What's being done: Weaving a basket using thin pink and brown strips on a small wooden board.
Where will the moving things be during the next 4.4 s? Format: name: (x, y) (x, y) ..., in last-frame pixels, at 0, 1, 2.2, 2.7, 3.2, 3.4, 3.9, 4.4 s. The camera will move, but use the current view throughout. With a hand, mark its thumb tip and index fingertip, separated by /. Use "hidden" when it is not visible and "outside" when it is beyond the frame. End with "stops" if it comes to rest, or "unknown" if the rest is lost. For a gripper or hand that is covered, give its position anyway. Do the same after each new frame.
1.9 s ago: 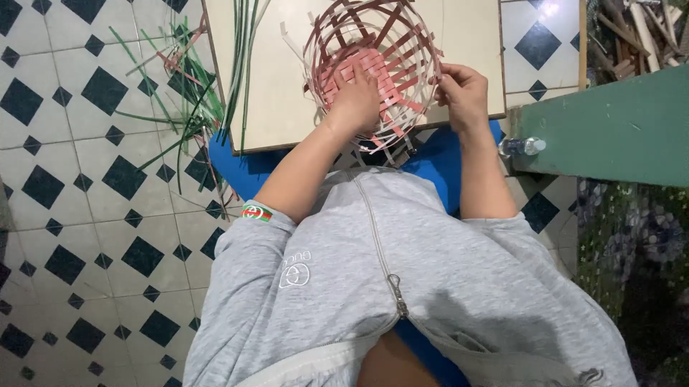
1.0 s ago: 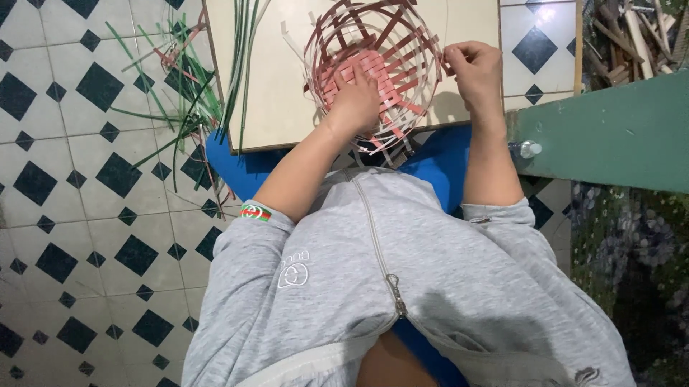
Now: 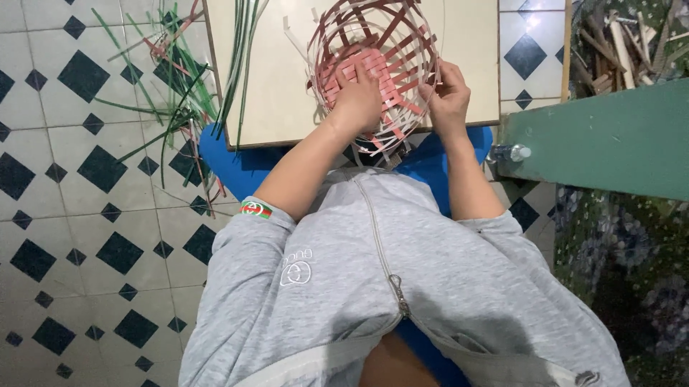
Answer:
pink and brown woven basket: (374, 74) (359, 79) (356, 89) (366, 94) (368, 97) (366, 97) (358, 99) (356, 102)
left hand: (373, 104)/(378, 78) (401, 39)/(411, 38) (331, 18)/(344, 15) (328, 30)/(347, 20) (340, 24)/(343, 32) (359, 46)/(342, 36) (332, 44)/(327, 35) (333, 45)/(321, 23)
right hand: (420, 81)/(431, 55) (423, 67)/(422, 58) (416, 21)/(406, 10) (394, 36)/(384, 31) (387, 37)/(382, 17) (383, 31)/(376, 27) (391, 37)/(378, 37) (384, 53)/(377, 50)

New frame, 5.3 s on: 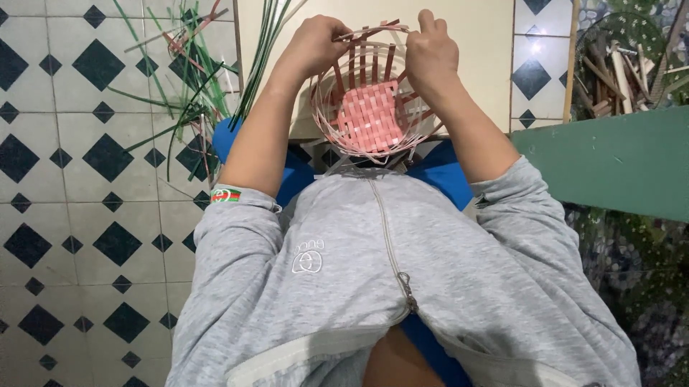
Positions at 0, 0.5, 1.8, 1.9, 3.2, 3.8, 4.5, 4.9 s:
pink and brown woven basket: (372, 97) (374, 97) (385, 100) (386, 100) (374, 84) (377, 81) (381, 69) (381, 73)
left hand: (349, 43)/(352, 44) (352, 51)/(354, 28) (343, 50)/(351, 42) (344, 49)/(353, 41) (312, 42)/(316, 25) (293, 22)/(299, 11) (323, 53)/(305, 33) (334, 39)/(336, 34)
right hand: (428, 56)/(421, 54) (405, 52)/(404, 39) (398, 56)/(393, 63) (401, 60)/(396, 67) (448, 70)/(460, 41) (416, 117)/(441, 98) (414, 103)/(436, 66) (416, 86)/(443, 51)

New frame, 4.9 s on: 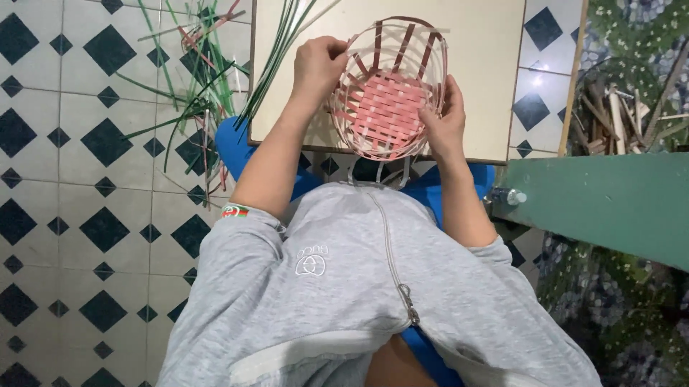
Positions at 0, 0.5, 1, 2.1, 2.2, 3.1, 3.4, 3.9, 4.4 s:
pink and brown woven basket: (389, 91) (390, 95) (392, 99) (389, 106) (388, 106) (389, 105) (389, 104) (397, 92) (407, 95)
left hand: (346, 54)/(349, 50) (343, 59)/(349, 27) (345, 50)/(348, 57) (371, 45)/(370, 48) (358, 47)/(359, 54) (363, 38)/outside (347, 80)/(336, 68) (348, 76)/(337, 71) (355, 67)/(355, 54)
right hand: (421, 107)/(450, 77) (422, 111)/(450, 83) (428, 113)/(449, 85) (429, 117)/(445, 91) (430, 116)/(445, 92) (438, 107)/(448, 92) (432, 118)/(441, 99) (452, 79)/(469, 63) (435, 132)/(451, 102)

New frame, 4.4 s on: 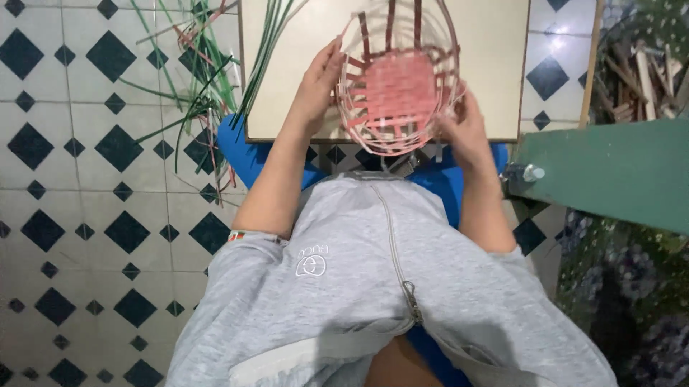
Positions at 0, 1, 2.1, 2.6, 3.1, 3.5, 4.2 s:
left hand: (339, 53)/(342, 37) (398, 125)/(420, 74) (399, 131)/(394, 109) (404, 123)/(397, 101) (395, 121)/(396, 106) (405, 129)/(417, 85) (398, 128)/(399, 107)
right hand: (433, 114)/(449, 80) (459, 93)/(474, 62) (416, 20)/(423, 14) (435, 19)/(429, 17) (424, 34)/(420, 19) (427, 34)/(422, 20) (432, 40)/(410, 24)

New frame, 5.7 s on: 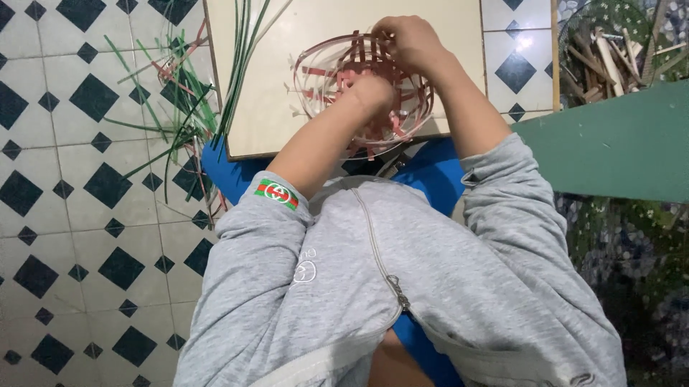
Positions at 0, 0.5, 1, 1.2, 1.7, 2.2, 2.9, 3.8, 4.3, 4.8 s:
pink and brown woven basket: (364, 92) (367, 91) (370, 89) (369, 91) (373, 92) (375, 96) (379, 106) (384, 97) stops
left hand: (373, 136)/(384, 106) (377, 138)/(374, 114) (373, 136)/(372, 118) (378, 134)/(381, 111) (384, 45)/(385, 34) (377, 40)/(383, 37) (391, 46)/(371, 42) (391, 41)/(394, 20) (380, 41)/(396, 35) (383, 33)/(392, 25)
right hand: (386, 41)/(374, 34) (398, 49)/(391, 32) (402, 47)/(396, 34) (393, 50)/(391, 34) (401, 58)/(392, 37) (402, 50)/(395, 41) (389, 48)/(400, 48) (401, 44)/(393, 31) (407, 37)/(403, 42) (397, 44)/(396, 39)

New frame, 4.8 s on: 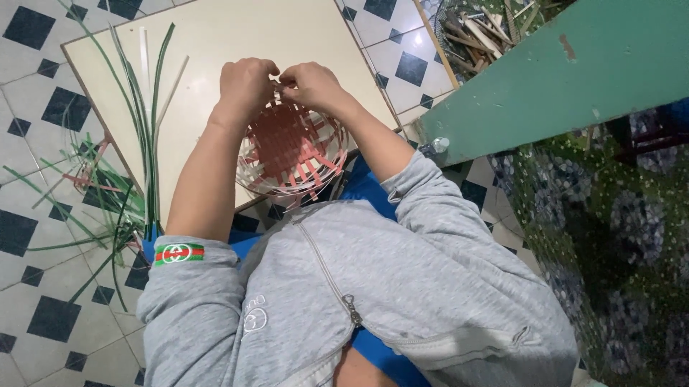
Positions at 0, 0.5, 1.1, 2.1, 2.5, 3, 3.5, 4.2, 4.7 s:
pink and brown woven basket: (291, 140) (289, 136) (288, 138) (284, 142) (281, 140) (280, 146) (279, 142) (271, 132) (266, 135)
left hand: (268, 83)/(274, 75) (286, 86)/(281, 78) (271, 85)/(272, 83) (283, 88)/(274, 71) (260, 81)/(265, 88) (274, 84)/(262, 98) (261, 80)/(254, 88) (207, 118)/(153, 83) (206, 138)/(177, 115)
right hand: (281, 90)/(280, 86) (291, 79)/(283, 80) (284, 91)/(281, 85) (282, 83)/(283, 92) (277, 92)/(279, 85) (280, 87)/(286, 94) (273, 94)/(276, 48) (300, 72)/(305, 80) (313, 117)/(309, 111)

